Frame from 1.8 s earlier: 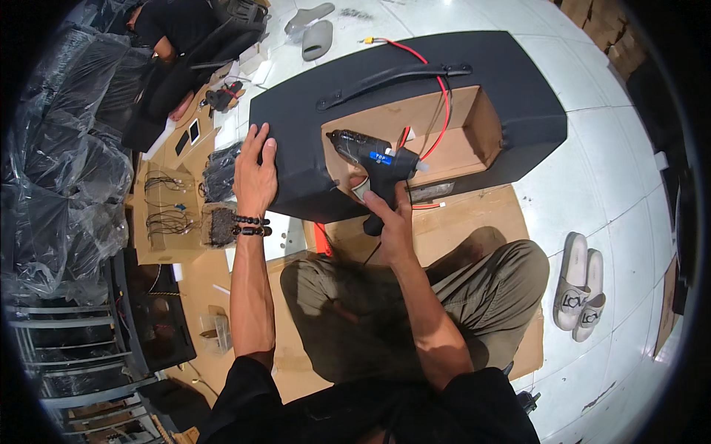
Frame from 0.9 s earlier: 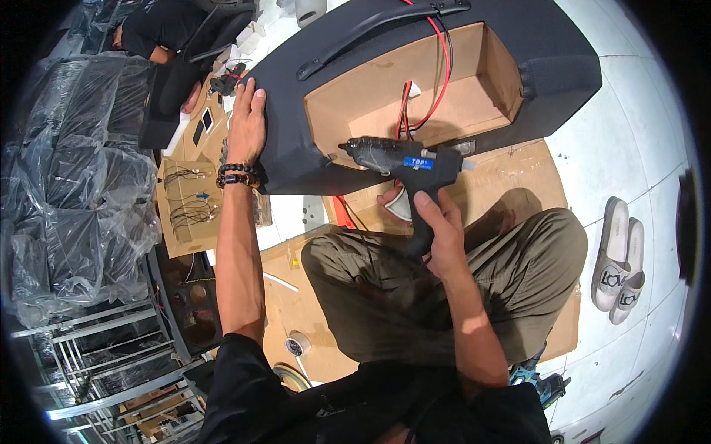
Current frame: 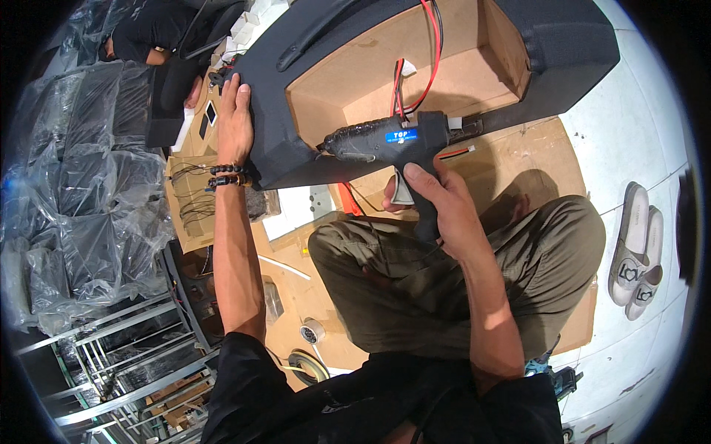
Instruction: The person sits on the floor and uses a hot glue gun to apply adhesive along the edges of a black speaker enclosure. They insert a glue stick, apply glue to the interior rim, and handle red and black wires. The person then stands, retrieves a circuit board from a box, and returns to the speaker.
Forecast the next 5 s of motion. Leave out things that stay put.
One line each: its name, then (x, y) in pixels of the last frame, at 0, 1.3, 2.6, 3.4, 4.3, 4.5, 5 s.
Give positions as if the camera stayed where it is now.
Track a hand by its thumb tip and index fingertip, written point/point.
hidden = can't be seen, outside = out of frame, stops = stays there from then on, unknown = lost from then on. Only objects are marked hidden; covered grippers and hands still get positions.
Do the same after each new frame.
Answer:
right hand: (410, 165)/(397, 168) (408, 172)/(398, 171) (411, 167)/(402, 176) (413, 167)/(404, 175) (414, 167)/(408, 175) (413, 168)/(409, 176) (397, 180)/(406, 172)

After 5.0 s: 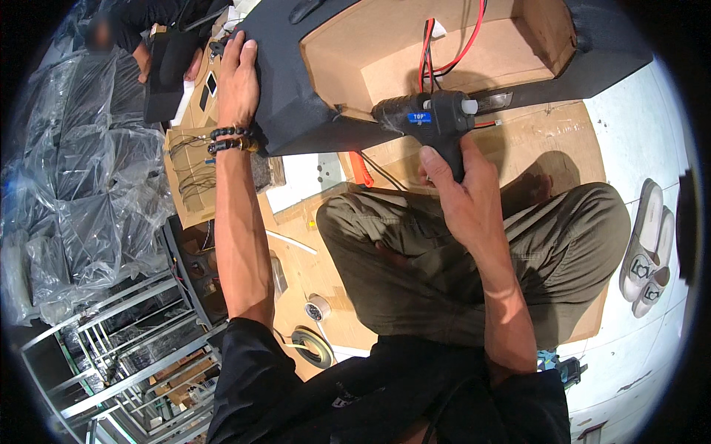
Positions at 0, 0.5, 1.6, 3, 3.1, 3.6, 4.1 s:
black hot glue gun: (425, 119) (420, 119) (414, 101) (403, 68) (402, 66) (406, 76) (403, 67)
right hand: (428, 147)/(433, 141) (421, 152)/(434, 141) (410, 129)/(426, 131) (397, 95)/(410, 98) (395, 91)/(409, 92) (398, 98)/(410, 96) (397, 96)/(411, 93)

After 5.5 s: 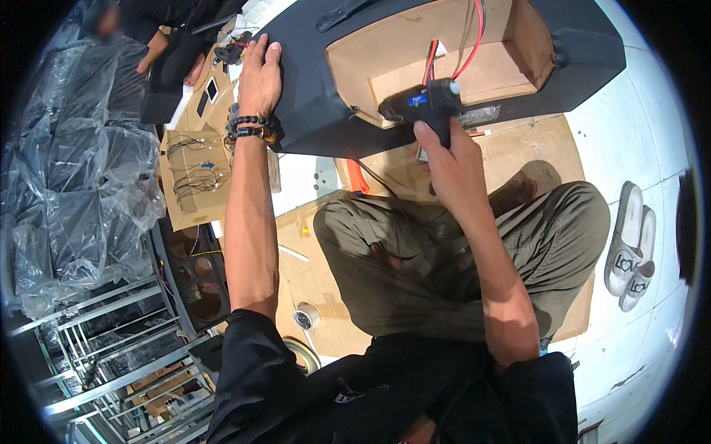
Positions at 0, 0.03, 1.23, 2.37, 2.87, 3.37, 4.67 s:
black hot glue gun: (423, 104) (423, 99) (432, 84) (411, 81) (408, 79) (407, 79) (397, 63)
right hand: (420, 123)/(423, 129) (419, 118)/(422, 125) (429, 104)/(424, 108) (403, 97)/(405, 108) (399, 95)/(406, 103) (399, 98)/(408, 100) (389, 85)/(392, 90)

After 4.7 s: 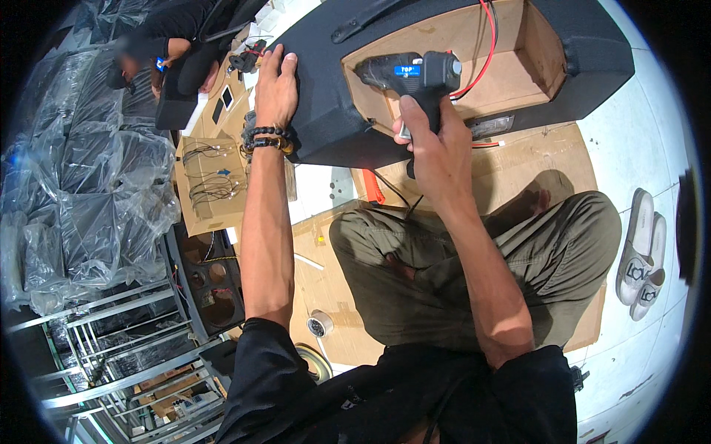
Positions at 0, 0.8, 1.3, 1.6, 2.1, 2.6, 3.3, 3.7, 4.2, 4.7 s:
black hot glue gun: (412, 75) (415, 79) (412, 74) (413, 76) (421, 81) (434, 71) (426, 98) (411, 79) (419, 74) (421, 77)
right hand: (406, 98)/(408, 103) (409, 99)/(408, 106) (407, 98)/(405, 104) (407, 100)/(406, 105) (423, 108)/(420, 93) (438, 94)/(430, 85) (423, 118)/(425, 109) (408, 105)/(415, 92) (421, 98)/(415, 92) (421, 94)/(417, 94)

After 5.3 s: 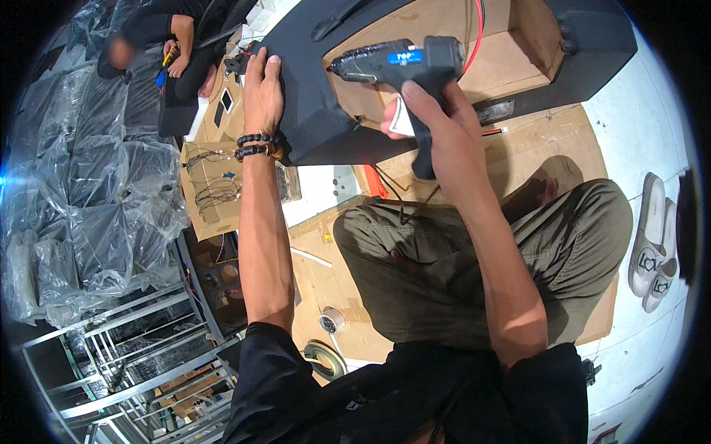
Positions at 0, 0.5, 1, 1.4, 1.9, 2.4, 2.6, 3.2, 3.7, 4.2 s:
black hot glue gun: (404, 63) (412, 72) (425, 95) (428, 98) (430, 103) (434, 104) (425, 94) (392, 73) (408, 55) (407, 55)
right hand: (412, 88)/(406, 87) (421, 99)/(412, 94) (431, 117)/(421, 109) (437, 124)/(428, 117) (440, 127)/(431, 121) (444, 131)/(434, 125) (433, 119)/(424, 112) (396, 108)/(404, 82) (415, 98)/(416, 58) (422, 96)/(424, 56)

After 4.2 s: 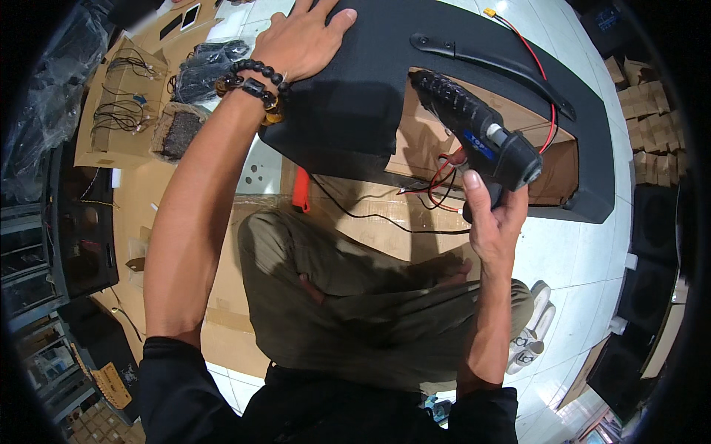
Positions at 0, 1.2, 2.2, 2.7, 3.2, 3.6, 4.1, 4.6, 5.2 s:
black hot glue gun: (478, 133) (486, 141) (489, 144) (467, 138) (450, 148) (434, 151) (436, 153) (450, 155) (445, 157)
right hand: (467, 174)/(484, 142) (464, 179)/(484, 148) (465, 182)/(485, 155) (452, 179)/(473, 152) (435, 190)/(470, 156) (456, 202)/(451, 162) (484, 186)/(439, 176) (501, 185)/(447, 179) (499, 190)/(448, 176)

